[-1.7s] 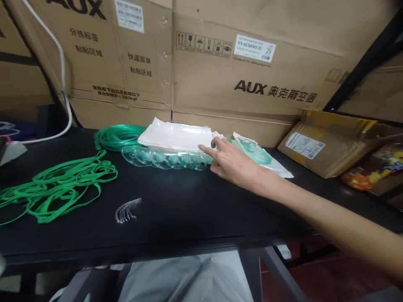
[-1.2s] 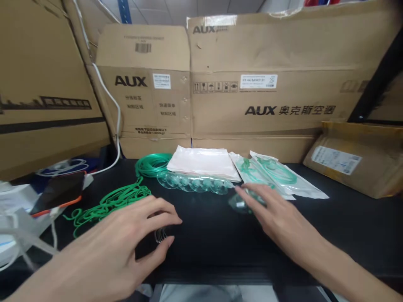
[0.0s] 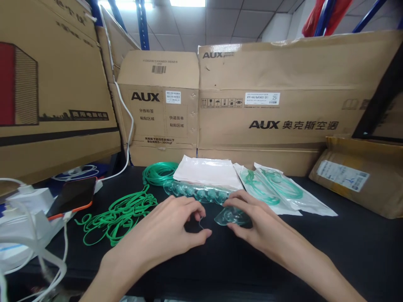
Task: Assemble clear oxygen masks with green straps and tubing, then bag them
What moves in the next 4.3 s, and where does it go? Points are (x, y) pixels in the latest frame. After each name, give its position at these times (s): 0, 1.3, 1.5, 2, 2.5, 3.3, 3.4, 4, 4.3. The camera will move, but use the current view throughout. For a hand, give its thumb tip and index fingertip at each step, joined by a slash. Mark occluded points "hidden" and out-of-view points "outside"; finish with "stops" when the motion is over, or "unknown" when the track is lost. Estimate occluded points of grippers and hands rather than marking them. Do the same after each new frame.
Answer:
clear oxygen mask: (230, 217) (245, 203) (245, 201) (244, 196) (238, 194) (243, 199) (245, 199) (244, 201) (244, 203)
curved metal nose clip: (201, 223) (227, 202) (227, 197) (230, 183) (232, 186) (238, 193) stops
left hand: (206, 230)/(202, 222) (228, 206)/(236, 208) (232, 200)/(237, 197) (234, 185)/(237, 203) (234, 183)/(241, 187) (239, 196)/(245, 194) (240, 197)/(244, 195) (236, 198)/(239, 200) (235, 199)/(241, 202)
right hand: (232, 224)/(222, 210) (235, 216)/(234, 199) (238, 211)/(236, 196) (238, 202)/(236, 190) (239, 195)/(237, 181) (239, 201)/(241, 188) (239, 201)/(242, 191) (240, 204)/(243, 194) (241, 205)/(242, 197)

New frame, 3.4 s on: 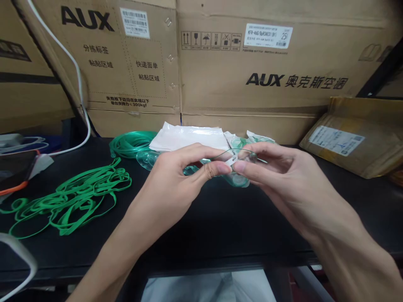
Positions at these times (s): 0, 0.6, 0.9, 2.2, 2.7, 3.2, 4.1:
clear oxygen mask: (239, 169) (238, 171) (238, 174) (234, 177) (227, 179) (236, 178) (231, 191)
left hand: (233, 166)/(238, 163) (228, 167)/(231, 170) (226, 169)/(234, 172) (238, 157)/(238, 182) (242, 160)/(234, 183) (241, 158)/(248, 174) (218, 184)/(223, 187)
right hand: (232, 172)/(236, 158) (232, 176)/(237, 162) (233, 176)/(236, 165) (246, 160)/(237, 167) (240, 164)/(237, 174) (243, 159)/(244, 172) (221, 188)/(225, 198)

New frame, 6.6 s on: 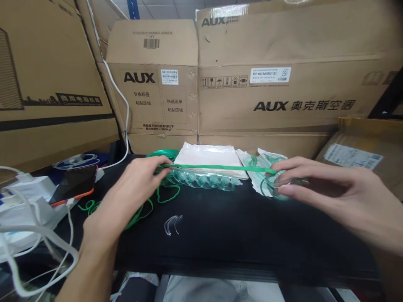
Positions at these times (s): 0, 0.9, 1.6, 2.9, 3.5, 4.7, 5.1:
clear oxygen mask: hidden (287, 194) (275, 195) (265, 192) (265, 193) (239, 184) (230, 178)
green elastic strap: (217, 168) (244, 238) (249, 243) (230, 217) (230, 216) (233, 230) (231, 228)
left hand: (171, 168)/(173, 169) (214, 196)/(217, 196) (224, 205)/(234, 207) (244, 178)/(246, 181) (245, 183)/(244, 192) (233, 181)/(240, 178) (229, 176)/(230, 172)

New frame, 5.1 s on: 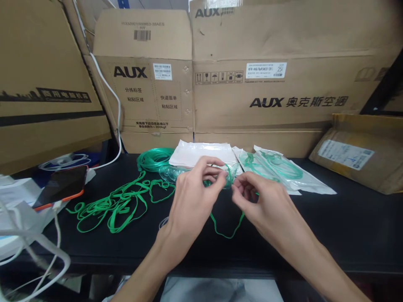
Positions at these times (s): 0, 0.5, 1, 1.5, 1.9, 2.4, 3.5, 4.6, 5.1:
clear oxygen mask: (225, 176) (219, 170) (251, 189) (284, 225) (271, 213) (265, 210) (264, 202) (250, 175) (250, 176)
curved metal nose clip: hidden hidden hidden hidden hidden (265, 196) (270, 185) hidden hidden
green elastic strap: (227, 226) (215, 199) (236, 194) (259, 252) (252, 236) (245, 242) (250, 231) (226, 204) (224, 204)
left hand: (224, 174)/(225, 169) (213, 166)/(212, 162) (235, 175)/(233, 183) (247, 211)/(238, 213) (237, 215)/(238, 222) (246, 212)/(246, 221) (237, 167)/(246, 173) (236, 167)/(233, 167) (236, 170)/(233, 171)
right hand: (237, 188)/(236, 195) (231, 203)/(234, 207) (248, 177)/(244, 168) (286, 231)/(265, 212) (272, 220)/(253, 203) (263, 199)/(245, 200) (272, 187)/(245, 187) (257, 180)/(247, 159) (254, 185)/(243, 163)

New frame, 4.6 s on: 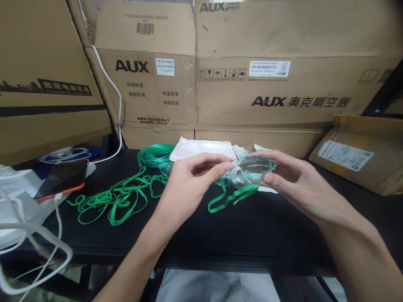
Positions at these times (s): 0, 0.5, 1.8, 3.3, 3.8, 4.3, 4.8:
clear oxygen mask: (251, 172) (251, 173) (248, 190) (224, 189) (235, 177) (272, 177) (252, 200)
green elastic strap: (227, 200) (224, 200) (224, 187) (234, 176) (221, 189) (229, 188) (210, 214)
left hand: (238, 163)/(234, 163) (237, 167)/(235, 168) (246, 179)/(248, 174) (231, 178)/(228, 179) (241, 168)/(232, 174) (214, 184)/(207, 198) (154, 161)/(158, 153)
right hand: (258, 177)/(248, 157) (254, 182)/(245, 160) (246, 177)/(247, 180) (262, 168)/(264, 168) (236, 173)/(236, 162) (264, 180)/(257, 164) (247, 201)/(239, 188)

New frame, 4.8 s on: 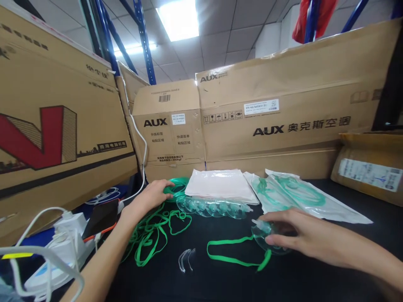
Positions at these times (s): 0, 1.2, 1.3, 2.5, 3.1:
clear oxygen mask: (271, 235) (270, 239) (270, 238) hidden (311, 266)
green elastic strap: (230, 252) (232, 251) (232, 251) hidden (289, 250)
coil of green tubing: (176, 185) (156, 164) (156, 161) (246, 273) (247, 273)
left hand: (173, 196)/(176, 187) (154, 154)/(151, 155) (152, 151)/(150, 152) (202, 280)/(231, 257) (207, 233)/(219, 234)

